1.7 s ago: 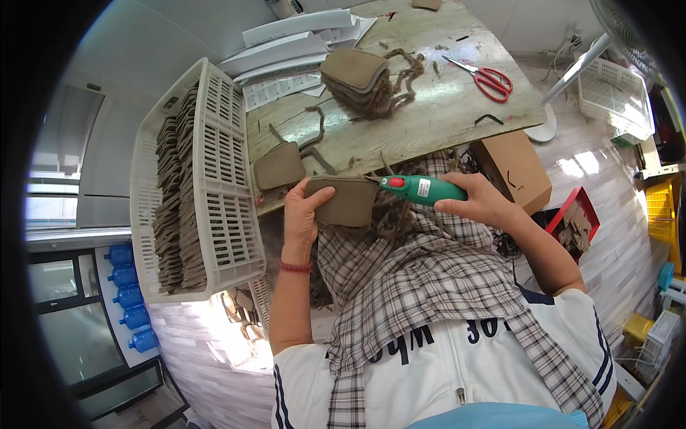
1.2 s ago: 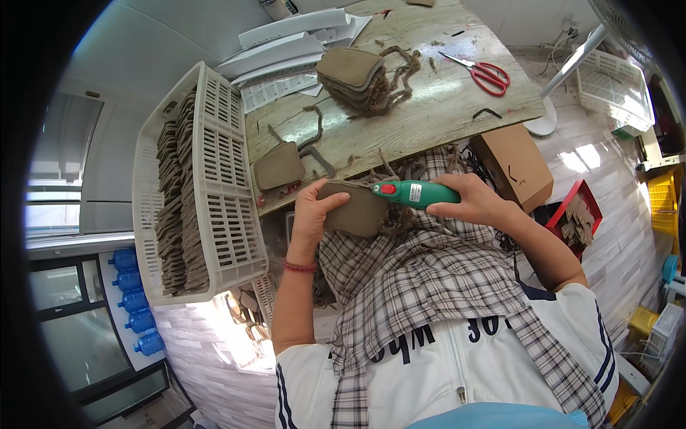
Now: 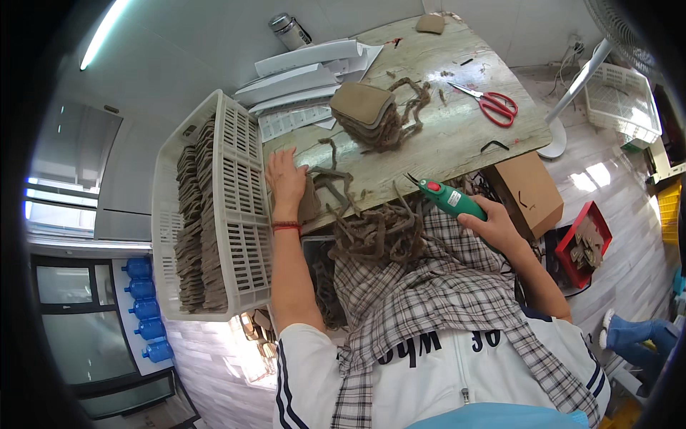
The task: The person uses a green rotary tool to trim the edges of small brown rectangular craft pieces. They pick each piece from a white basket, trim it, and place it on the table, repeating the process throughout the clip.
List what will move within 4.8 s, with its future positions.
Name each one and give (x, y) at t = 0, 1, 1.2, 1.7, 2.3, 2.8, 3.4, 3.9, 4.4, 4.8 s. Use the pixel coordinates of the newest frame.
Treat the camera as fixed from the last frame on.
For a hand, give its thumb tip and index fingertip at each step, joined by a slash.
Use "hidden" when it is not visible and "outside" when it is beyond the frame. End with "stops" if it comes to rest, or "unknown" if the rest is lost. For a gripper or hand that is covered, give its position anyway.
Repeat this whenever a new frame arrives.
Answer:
green electric trimming tool: (451, 199) (468, 203) (466, 204) (469, 205) (475, 202) (474, 206) (464, 195) (443, 181) (446, 179) (449, 170)
brown rectangular fabric piece: (361, 103) (361, 103) (361, 103) (361, 103) (361, 103) (372, 113) (363, 126) (348, 132) (368, 136) (390, 148)
stack of brown fabric pieces: (366, 117) (366, 117) (366, 117) (366, 117) (366, 117) (376, 124) (393, 141) (376, 146) stops
bunch of brown fabric trimmings: (377, 233) (387, 232) (378, 236) (364, 250) (323, 286) stops
left hand: (304, 171)/(292, 154) (377, 220)/(377, 188) (411, 252)/(416, 214) (361, 257)/(359, 249) (327, 254)/(324, 248) (359, 111)/(364, 90) (355, 140)/(340, 137) (364, 145)/(342, 135) (388, 152)/(363, 137) (407, 166)/(384, 145)
right hand: (460, 218)/(462, 209) (472, 220)/(473, 213) (473, 220)/(474, 215) (475, 222)/(476, 217) (479, 220)/(481, 213) (479, 226)/(483, 212) (470, 214)/(473, 204) (447, 207)/(455, 190) (450, 205)/(457, 188) (453, 198)/(460, 180)

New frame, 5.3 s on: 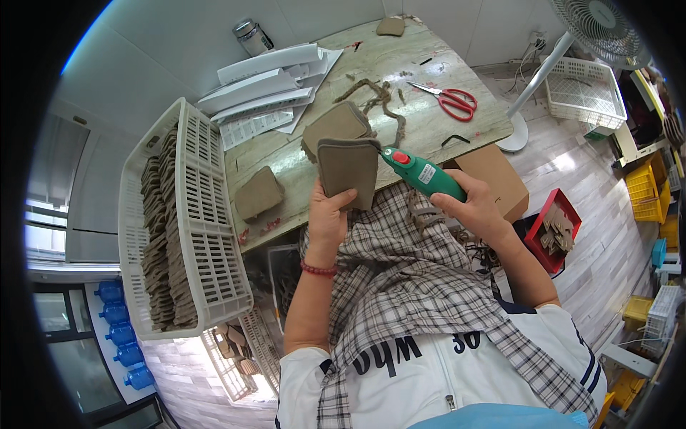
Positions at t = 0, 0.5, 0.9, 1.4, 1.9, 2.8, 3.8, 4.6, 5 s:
green electric trimming tool: (423, 175) (419, 195) (413, 196) (408, 207) (399, 211) (418, 197) (411, 180) (417, 165) (426, 162)
brown rectangular fabric piece: (348, 173) (357, 194) (363, 213) (331, 217) (352, 228) (254, 192) stops
brown rectangular fabric piece: (336, 124) (336, 124) (336, 124) (336, 124) (336, 124) (334, 128) (319, 128) (354, 140) (363, 160)
left hand: (355, 191)/(341, 163) (353, 215)/(349, 180) (351, 228)/(355, 195) (319, 207)/(316, 198) (344, 216)/(344, 208) (319, 147)/(300, 126) (322, 143)/(311, 133) (363, 155)/(348, 140) (363, 177)/(352, 159)
right hand: (433, 200)/(435, 181) (431, 220)/(435, 191) (425, 218)/(427, 201) (424, 227)/(423, 209) (415, 231)/(414, 207) (428, 216)/(430, 206) (417, 203)/(421, 188) (420, 189)/(427, 174) (434, 188)/(435, 173)

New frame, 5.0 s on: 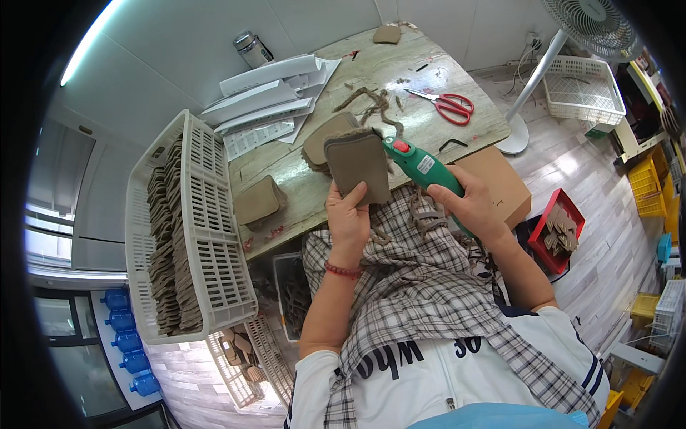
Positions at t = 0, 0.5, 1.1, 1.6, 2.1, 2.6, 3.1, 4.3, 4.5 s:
green electric trimming tool: (422, 167) (421, 194) (413, 195) (407, 212) (384, 210) (396, 197) (388, 195) (409, 184) (403, 184)
brown rectangular fabric piece: (357, 166) (351, 191) (355, 212) (341, 221) (353, 238) (316, 197) (325, 196) (253, 197) (253, 197)
brown rectangular fabric piece: (325, 136) (325, 136) (325, 136) (325, 136) (325, 136) (325, 136) (325, 136) (310, 138) (312, 143)
left hand: (362, 184)/(351, 166) (344, 206)/(339, 180) (344, 220)/(342, 199) (332, 207)/(330, 202) (349, 218)/(348, 210) (298, 200)/(294, 196) (305, 199)/(293, 196) (316, 154)/(304, 148) (322, 156)/(310, 147)
right hand: (431, 192)/(432, 178) (433, 217)/(437, 192) (426, 215)/(427, 201) (423, 230)/(423, 209) (401, 227)/(401, 206) (406, 216)/(411, 204) (398, 215)/(405, 203) (415, 205)/(421, 193) (409, 206)/(417, 192)

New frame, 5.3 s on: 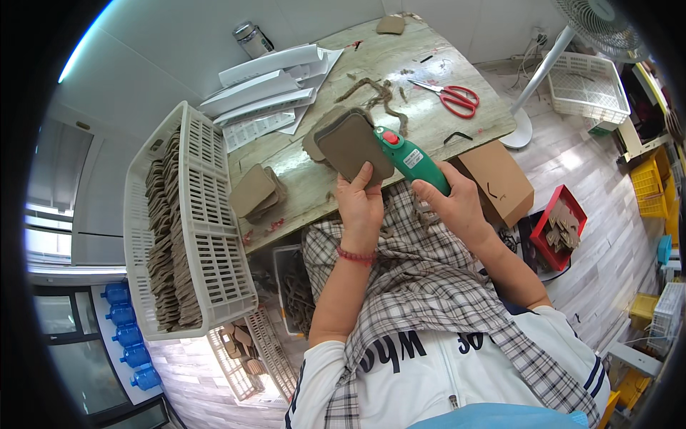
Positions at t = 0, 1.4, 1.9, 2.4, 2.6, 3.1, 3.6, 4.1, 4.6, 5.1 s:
green electric trimming tool: (412, 161) (419, 189) (417, 202) (403, 202) (394, 195) (407, 196) (407, 200) (401, 199) (412, 173) (425, 181)
brown rectangular fabric piece: (355, 149) (366, 203) (341, 206) (358, 219) (363, 223) (322, 190) (330, 190) (338, 194) (243, 192) (250, 191)
left hand: (367, 163)/(355, 151) (355, 217)/(355, 193) (328, 195)/(328, 188) (351, 207)/(353, 199) (357, 206)/(359, 198) (312, 195)/(306, 185) (322, 194)/(305, 186) (332, 197)/(314, 189) (237, 193)/(222, 185) (328, 148)/(309, 129)
right hand: (416, 186)/(425, 170) (432, 211)/(432, 194) (433, 222)/(431, 201) (418, 222)/(418, 200) (408, 215)/(408, 191) (415, 216)/(420, 201) (415, 223)/(421, 204) (410, 221)/(416, 200) (418, 195)/(424, 180) (431, 201)/(437, 190)

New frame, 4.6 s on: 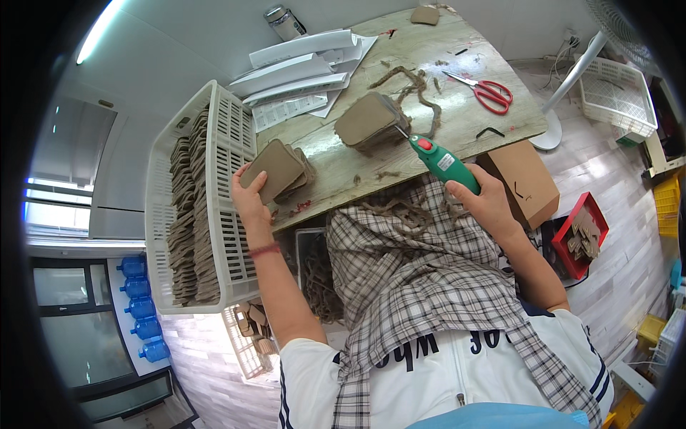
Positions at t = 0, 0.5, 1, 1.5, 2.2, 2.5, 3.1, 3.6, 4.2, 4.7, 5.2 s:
green electric trimming tool: (444, 164) (456, 174) (444, 175) (437, 174) (447, 161) (459, 179) (440, 188) (444, 194) (438, 204) (416, 200) (447, 182)
brown rectangular fabric piece: (364, 118) (370, 117) (339, 122) (357, 133) (385, 157) (383, 174) (394, 195) (365, 198) (369, 206) (385, 223) (275, 168)
left hand: (265, 172)/(250, 163) (360, 133)/(342, 113) (347, 133)/(326, 124) (372, 143)/(349, 133) (398, 173)/(382, 153) (380, 189)/(375, 159) (390, 211)/(390, 182) (360, 195)/(354, 182) (363, 197)/(362, 187) (383, 212)/(386, 199) (254, 163)/(239, 153)
right hand: (449, 186)/(455, 172) (461, 193)/(467, 183) (448, 197)/(455, 181) (442, 200)/(448, 183) (453, 186)/(460, 168) (470, 203)/(475, 176) (449, 211)/(455, 189) (454, 215)/(456, 198) (452, 225)/(453, 200) (431, 219)/(431, 194) (456, 202)/(458, 192)

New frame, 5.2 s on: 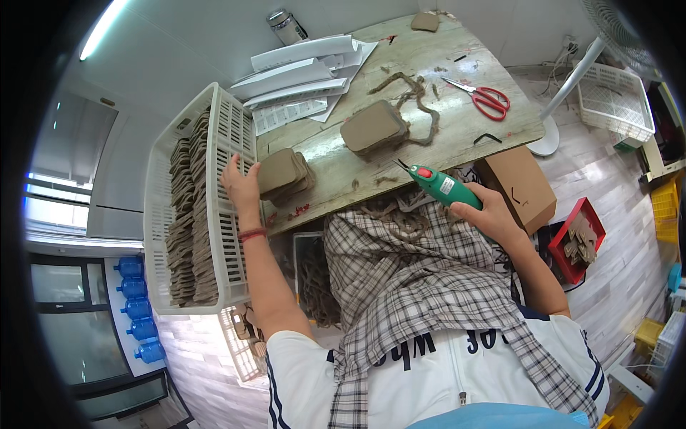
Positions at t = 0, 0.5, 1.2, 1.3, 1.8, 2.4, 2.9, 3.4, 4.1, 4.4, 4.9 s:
green electric trimming tool: (445, 188) (454, 193) (438, 184) (437, 186) (439, 173) (451, 182) (439, 201) (436, 201) (427, 210) (414, 208) (439, 191)
brown rectangular fabric piece: (372, 124) (387, 122) (355, 134) (357, 136) (380, 146) (382, 178) (388, 201) (378, 216) (373, 217) (382, 231) (268, 176)
left hand: (253, 166)/(238, 156) (361, 141)/(348, 125) (361, 148)/(343, 137) (365, 148)/(347, 137) (392, 161)/(375, 145) (376, 195)/(371, 172) (382, 220)/(380, 191) (364, 222)/(367, 199) (368, 208)/(368, 201) (378, 217)/(380, 205) (254, 170)/(240, 162)
right hand: (453, 208)/(455, 198) (460, 210)/(463, 202) (442, 208)/(449, 191) (441, 209)/(449, 193) (442, 199)/(451, 181) (461, 208)/(465, 183) (450, 224)/(455, 195) (449, 221)/(450, 204) (441, 230)/(442, 208) (429, 228)/(430, 206) (448, 210)/(449, 200)

